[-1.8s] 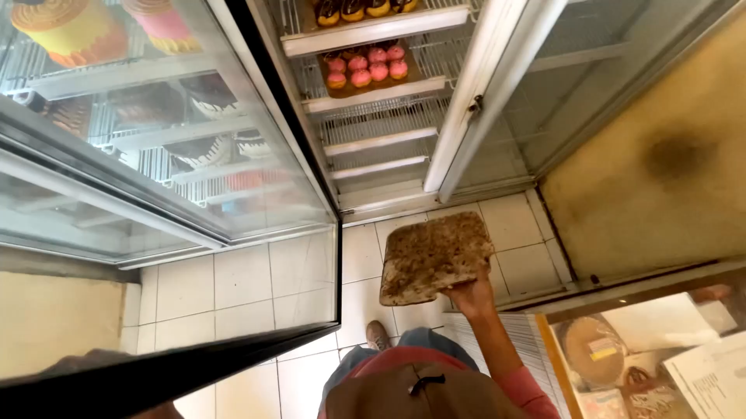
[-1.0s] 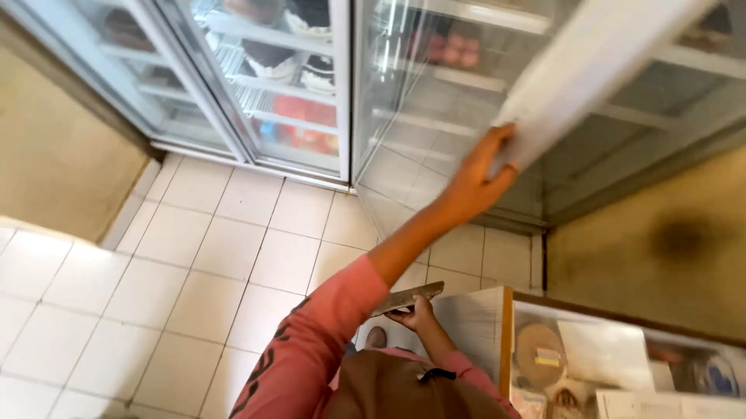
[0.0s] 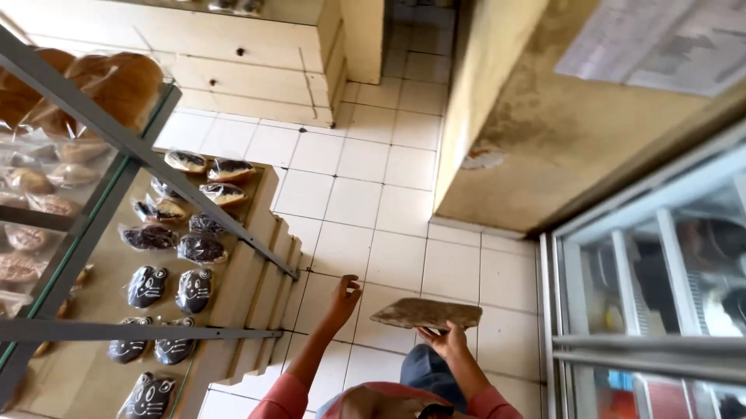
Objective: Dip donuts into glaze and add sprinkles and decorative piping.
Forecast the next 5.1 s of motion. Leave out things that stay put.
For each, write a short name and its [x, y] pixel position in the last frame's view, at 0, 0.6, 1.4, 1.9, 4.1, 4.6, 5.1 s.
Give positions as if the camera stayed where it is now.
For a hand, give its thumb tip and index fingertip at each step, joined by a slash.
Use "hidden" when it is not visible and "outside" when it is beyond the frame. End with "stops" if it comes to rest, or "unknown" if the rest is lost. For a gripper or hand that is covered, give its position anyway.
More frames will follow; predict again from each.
stained brown board: [428, 314] [407, 119] outside outside outside stops
left hand: [361, 290]/[358, 278] [344, 205]/[336, 201] outside/[377, 21] outside unknown
right hand: [448, 319]/[435, 317] [428, 137]/[417, 143] [454, 22]/[444, 32] outside outside outside outside

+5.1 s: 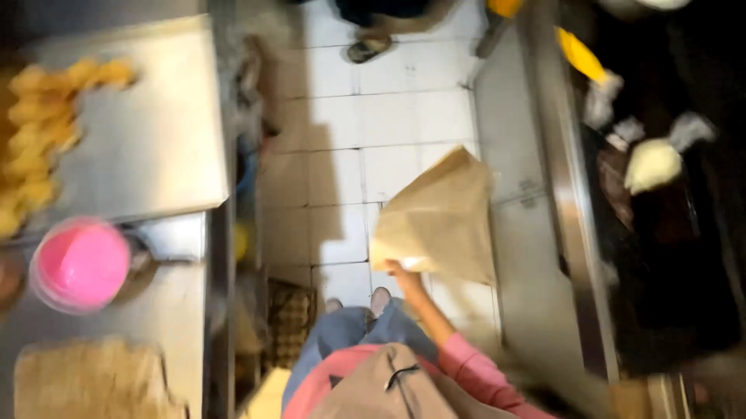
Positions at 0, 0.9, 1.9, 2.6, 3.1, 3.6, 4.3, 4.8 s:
brown baking paper sheet: [441, 221] [110, 410] [99, 406] [116, 372] stops
small round donut: hidden [28, 198] [28, 198] [88, 185] outside [67, 274] [78, 274] [75, 236]
left hand: [161, 372]/[137, 372] outside outside outside outside [150, 397]/[125, 414] stops
right hand: [387, 261]/[389, 255] outside [115, 282]/[89, 290] [85, 190]/[71, 175] outside [98, 266]/[63, 261] [99, 263]/[91, 259] [97, 214]/[94, 216]

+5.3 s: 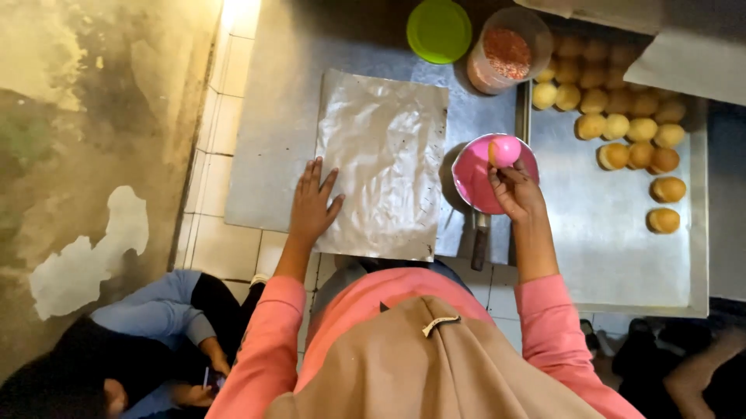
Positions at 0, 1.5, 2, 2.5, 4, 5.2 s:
small round donut: [504, 151] [347, 105] stops
small round donut: [543, 94] [547, 80] [544, 117] [556, 124] [459, 120] [379, 106]
right hand: [502, 163]/[504, 147] [543, 83]/[549, 74] [535, 129]/[556, 105] [560, 123]/[567, 122] [469, 131]/[469, 117] [594, 132]/[609, 117]

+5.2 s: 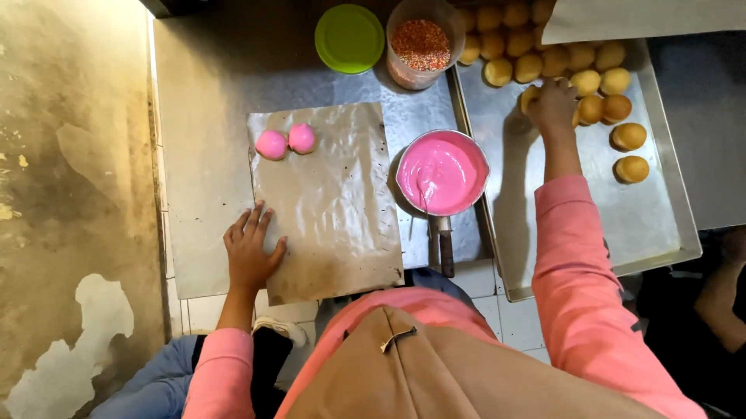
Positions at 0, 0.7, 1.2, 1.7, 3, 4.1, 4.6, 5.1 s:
small round donut: [532, 100] [517, 155] [474, 156] [455, 172] [334, 133] stops
small round donut: [563, 118] [563, 118] [563, 118] [563, 118] [563, 118] [527, 132] [513, 126] [444, 170]
right hand: [537, 97]/[548, 78] [516, 166]/[524, 145] [476, 169]/[487, 144] [457, 177]/[463, 160] [350, 128]/[349, 126] [520, 145]/[542, 118] [511, 136]/[531, 117] [443, 178]/[452, 160]

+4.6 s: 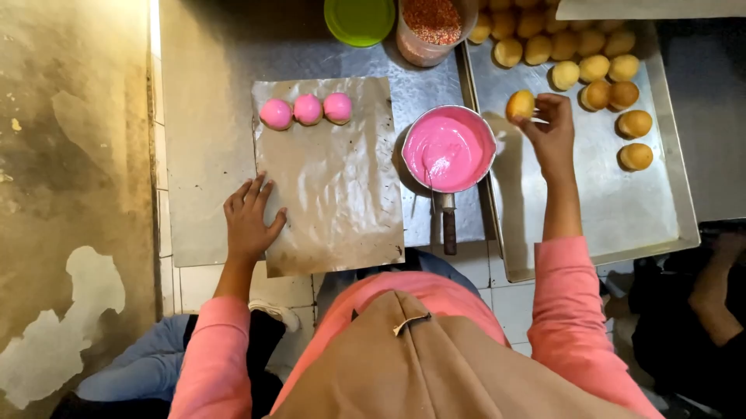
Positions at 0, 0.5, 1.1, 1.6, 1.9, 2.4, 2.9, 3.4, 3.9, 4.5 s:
small round donut: [520, 106] [449, 148] [484, 128] [392, 89] [364, 107] stops
small round donut: [507, 52] [507, 52] [507, 52] [507, 52] [507, 52] [507, 52] [498, 56] [486, 69] [454, 145] [474, 130]
right hand: [517, 117]/[538, 99] [447, 159]/[457, 140] [498, 140]/[497, 134] [412, 83]/[408, 74] [379, 108]/[374, 98] [464, 53]/[463, 53] [494, 64]/[511, 56] [479, 75]/[496, 66] [451, 159]/[458, 140] [482, 136]/[487, 130]

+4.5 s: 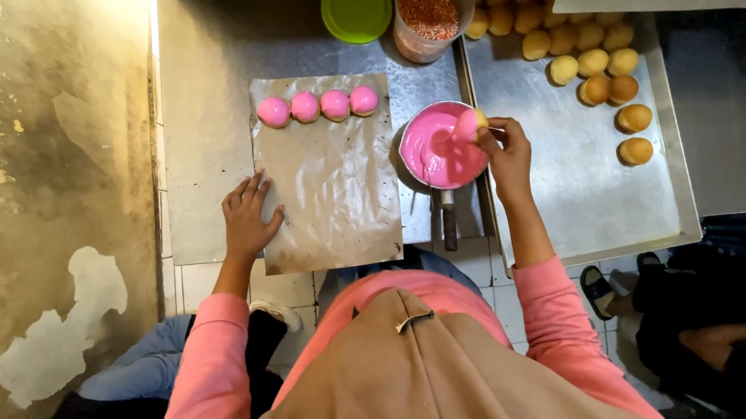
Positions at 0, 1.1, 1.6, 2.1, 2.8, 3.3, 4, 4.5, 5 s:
small round donut: [471, 125] [371, 131] stops
small round donut: [594, 90] [594, 90] [594, 90] [591, 89] [564, 142] [484, 125] [470, 127] [464, 130] [377, 154]
left hand: [280, 209]/[268, 181] [279, 208]/[267, 181] [280, 208]/[269, 180] [277, 209]/[265, 182] [279, 209]/[268, 181] [280, 210]/[269, 182] [280, 209]/[268, 183] [294, 190]/[285, 173] [363, 172]/[360, 157]
right hand: [479, 131]/[484, 125] [376, 148]/[370, 138] [373, 171]/[368, 164] [593, 77]/[605, 68] [558, 146]/[581, 136] [479, 139]/[493, 119] [480, 136]/[480, 127] [473, 145]/[469, 128] [391, 170]/[393, 154]

